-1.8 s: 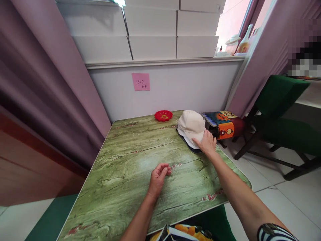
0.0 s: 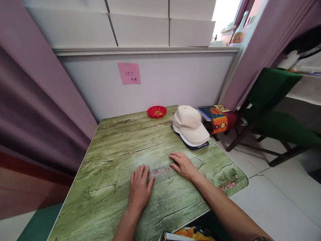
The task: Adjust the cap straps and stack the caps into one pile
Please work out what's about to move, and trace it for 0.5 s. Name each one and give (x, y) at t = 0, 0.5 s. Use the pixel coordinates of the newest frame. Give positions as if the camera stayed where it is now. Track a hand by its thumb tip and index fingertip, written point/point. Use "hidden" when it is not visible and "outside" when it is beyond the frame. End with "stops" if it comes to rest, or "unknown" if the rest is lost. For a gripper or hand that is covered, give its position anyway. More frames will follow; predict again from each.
right hand: (171, 165)/(169, 157) (187, 117)/(192, 110)

